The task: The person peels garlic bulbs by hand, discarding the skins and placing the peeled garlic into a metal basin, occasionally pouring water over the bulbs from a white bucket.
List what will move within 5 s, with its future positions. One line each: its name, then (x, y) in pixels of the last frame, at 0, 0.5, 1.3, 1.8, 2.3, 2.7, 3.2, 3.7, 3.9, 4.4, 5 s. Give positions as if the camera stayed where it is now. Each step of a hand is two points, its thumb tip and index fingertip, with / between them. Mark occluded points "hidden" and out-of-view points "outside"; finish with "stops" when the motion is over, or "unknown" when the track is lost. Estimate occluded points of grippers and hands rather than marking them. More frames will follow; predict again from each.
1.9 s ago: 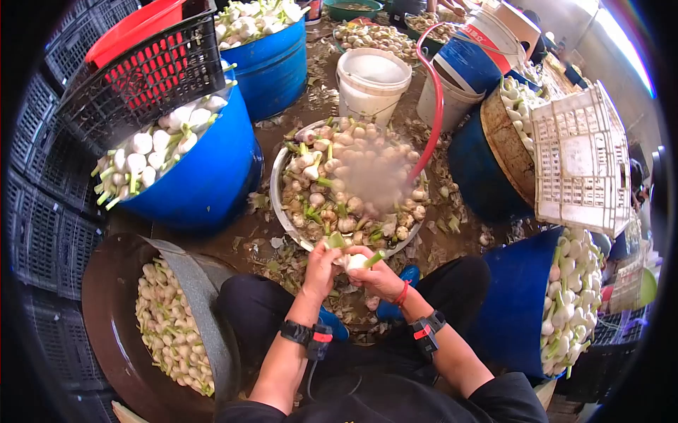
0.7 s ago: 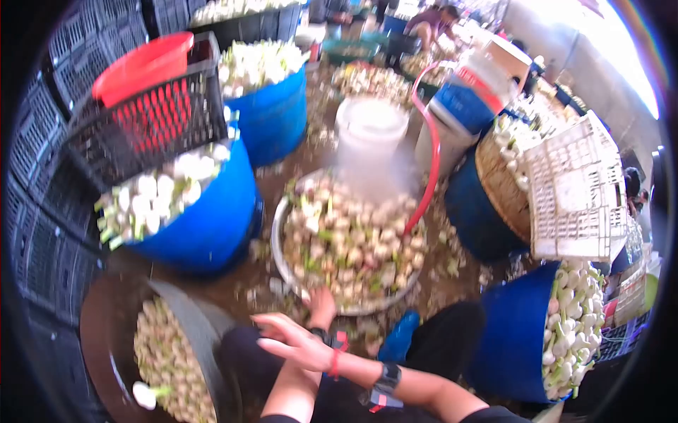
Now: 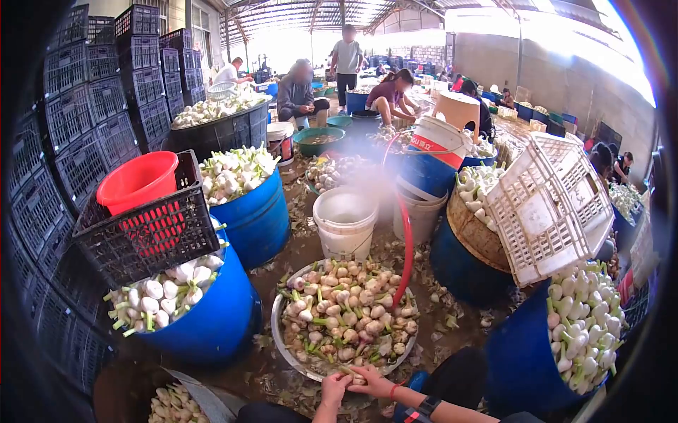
left hand: (351, 375)/(352, 372) (344, 377)/(341, 367) (338, 377)/(335, 373) (340, 378)/(342, 375) (348, 380)/(351, 379) (348, 379)/(347, 377) (346, 382)/(348, 380) (337, 377)/(338, 375) (355, 386)/(352, 382) (351, 386)/(349, 382) (358, 389)/(361, 391)
right hand: (351, 387)/(352, 368) (357, 367)/(347, 369) (356, 382)/(349, 368) (354, 386)/(357, 373) (359, 384)/(357, 373) (352, 394)/(351, 372) (365, 373)/(350, 380) (353, 391)/(346, 376) (355, 391)/(352, 372) (364, 377)/(354, 372) (370, 368)/(365, 370)

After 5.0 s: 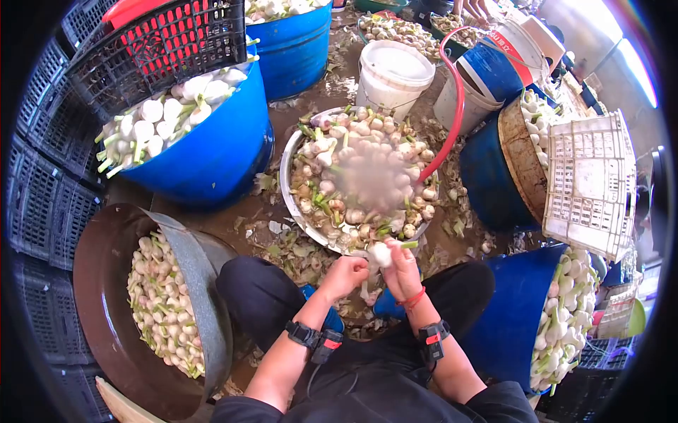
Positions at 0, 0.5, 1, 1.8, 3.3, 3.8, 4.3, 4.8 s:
garlic bulb with green stem: (381, 254) (385, 250) (206, 286) hidden hidden hidden hidden hidden
garlic bulb with green stem: hidden hidden hidden (370, 243) (383, 251) (382, 250) (378, 262) (388, 254)
left hand: (366, 266)/(368, 270) (358, 249)/(358, 249) (353, 239)/(343, 229) (358, 235)/(361, 236) (363, 252)/(364, 245) (363, 254)/(365, 251) (351, 257)/(353, 248) (371, 264)/(373, 263)
right hand: (392, 245)/(385, 245) (397, 245)/(388, 241) (253, 273)/(242, 247) (367, 253)/(374, 235) (375, 263)/(378, 239) (373, 262)/(380, 238) (382, 270)/(379, 248) (391, 247)/(386, 240)

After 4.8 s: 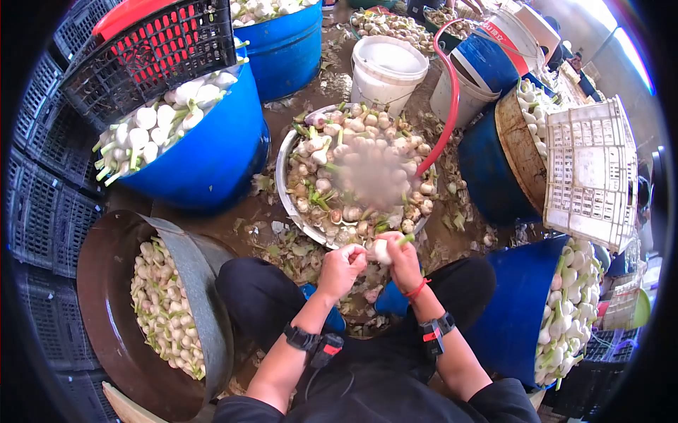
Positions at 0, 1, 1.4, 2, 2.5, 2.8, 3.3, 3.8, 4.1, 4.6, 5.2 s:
garlic bulb with green stem: (382, 251) (388, 256) (385, 261) (379, 273) (380, 277) (381, 272) (379, 268) (386, 256) (386, 260) (387, 262) (165, 309)
garlic bulb with green stem: hidden hidden (358, 233) (370, 253) (370, 257) (371, 254) (369, 250) (373, 247) (376, 246) (377, 242) (127, 307)
left hand: (366, 261)/(368, 260) (350, 213)/(346, 213) (364, 237)/(358, 226) (362, 244)/(363, 239) (351, 243)/(352, 233) (366, 249)/(366, 245) (363, 248)/(366, 246) (367, 250)/(365, 243) (365, 251)/(364, 248) (364, 247)/(366, 240) (344, 210)/(339, 208)
right hand: (386, 244)/(380, 237) (385, 241)/(385, 233) (365, 257)/(369, 235) (371, 253)/(367, 244) (372, 261)/(366, 248) (372, 261)/(368, 244) (377, 247)/(372, 241) (377, 256)/(380, 247) (384, 258)/(377, 252) (390, 240)/(382, 236) (225, 269)/(222, 223)

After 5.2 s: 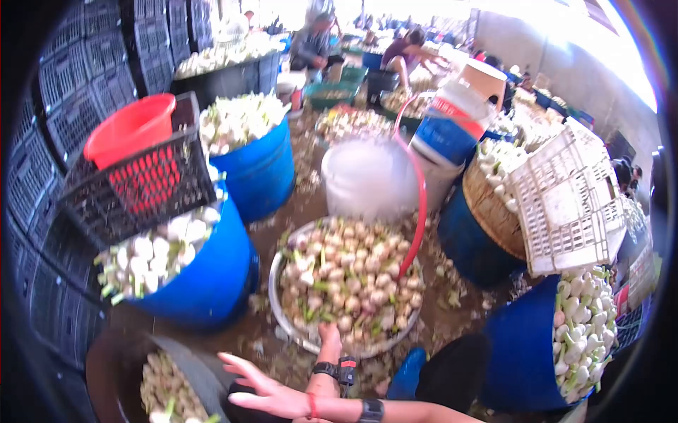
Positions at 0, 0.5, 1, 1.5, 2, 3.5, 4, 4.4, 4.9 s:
garlic bulb with green stem: hidden hidden (358, 351) (364, 353) (363, 367) (371, 346) (377, 329) (206, 289) (168, 260)
left hand: (338, 321)/(333, 320) (338, 319)/(337, 325) (349, 344)/(349, 336) (352, 352)/(356, 345) (348, 359)/(350, 353) (355, 349)/(357, 352) (364, 358)/(361, 341) (226, 296)/(202, 283) (307, 299)/(301, 299)
right hand: (239, 393)/(230, 358) (363, 345)/(370, 326) (358, 364)/(362, 344) (378, 343)/(360, 356) (365, 367)/(359, 360) (373, 345)/(370, 339) (389, 323)/(374, 318) (330, 334)/(330, 318) (359, 344)/(365, 333)

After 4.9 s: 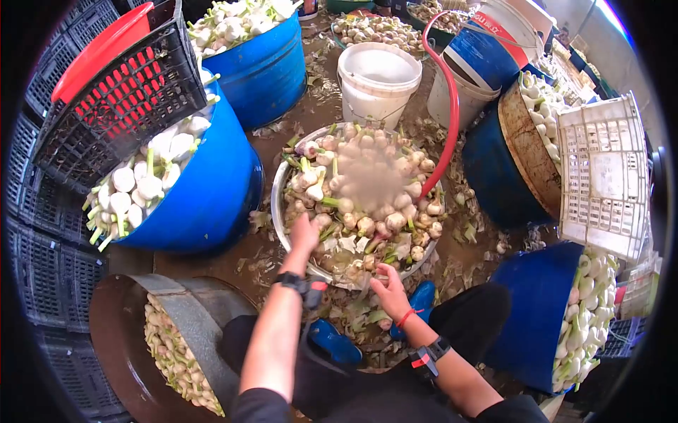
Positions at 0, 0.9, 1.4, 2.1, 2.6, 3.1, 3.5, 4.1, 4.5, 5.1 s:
garlic bulb with green stem: hidden (371, 270) (381, 278) (395, 273) (386, 282) (261, 227) (138, 160) stops
garlic bulb with green stem: hidden hidden hidden hidden hidden hidden hidden (362, 257) (367, 272) (368, 291)
left hand: (314, 220)/(307, 219) (354, 267)/(356, 265) (366, 284)/(366, 281) (374, 307)/(371, 297) (371, 289)/(370, 293) (272, 230)/(255, 211) (179, 156)/(166, 153) (352, 253)/(353, 250) (352, 265)/(348, 254) (359, 283)/(347, 276)
right hand: (372, 281)/(379, 266) (368, 286)/(375, 265) (376, 284)/(377, 269) (403, 264)/(390, 254) (391, 274)/(387, 263) (380, 274)/(382, 256) (387, 275)/(392, 260) (359, 269)/(362, 245) (361, 284)/(369, 266) (367, 297)/(373, 283)

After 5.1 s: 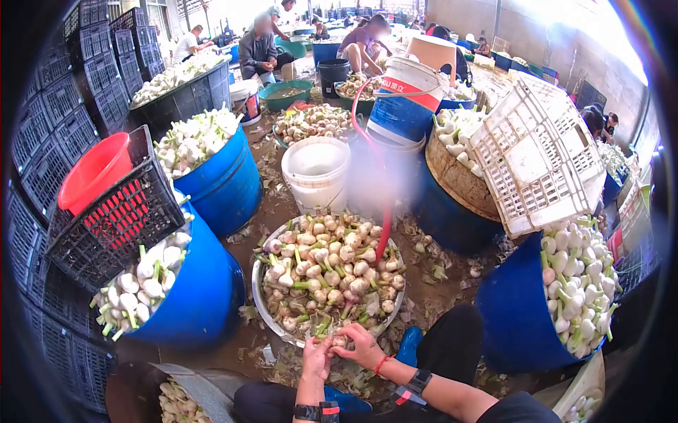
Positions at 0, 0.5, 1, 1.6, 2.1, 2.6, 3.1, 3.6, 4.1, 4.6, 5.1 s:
garlic bulb with green stem: (339, 342) (346, 340) (347, 340) (357, 331) (352, 335) (347, 335) hidden hidden hidden hidden hidden
garlic bulb with green stem: hidden hidden hidden hidden hidden hidden hidden (327, 331) (345, 339) (353, 345) (366, 335)
left hand: (331, 338)/(322, 335) (335, 346)/(330, 342) (339, 343)/(336, 340) (330, 331)/(333, 328) (338, 340)/(336, 335) (338, 346)/(338, 339) (295, 322)/(294, 318) (320, 322)/(323, 325) (329, 337)/(331, 329) (344, 344)/(343, 338) (350, 356)/(347, 355)
right hand: (337, 345)/(339, 333) (341, 346)/(337, 338) (343, 349)/(343, 334) (352, 338)/(357, 325) (352, 342)/(345, 324) (344, 330)/(335, 319) (289, 358)/(286, 337) (329, 342)/(329, 318) (347, 335)/(342, 331) (347, 350)/(345, 340) (371, 321)/(356, 320)

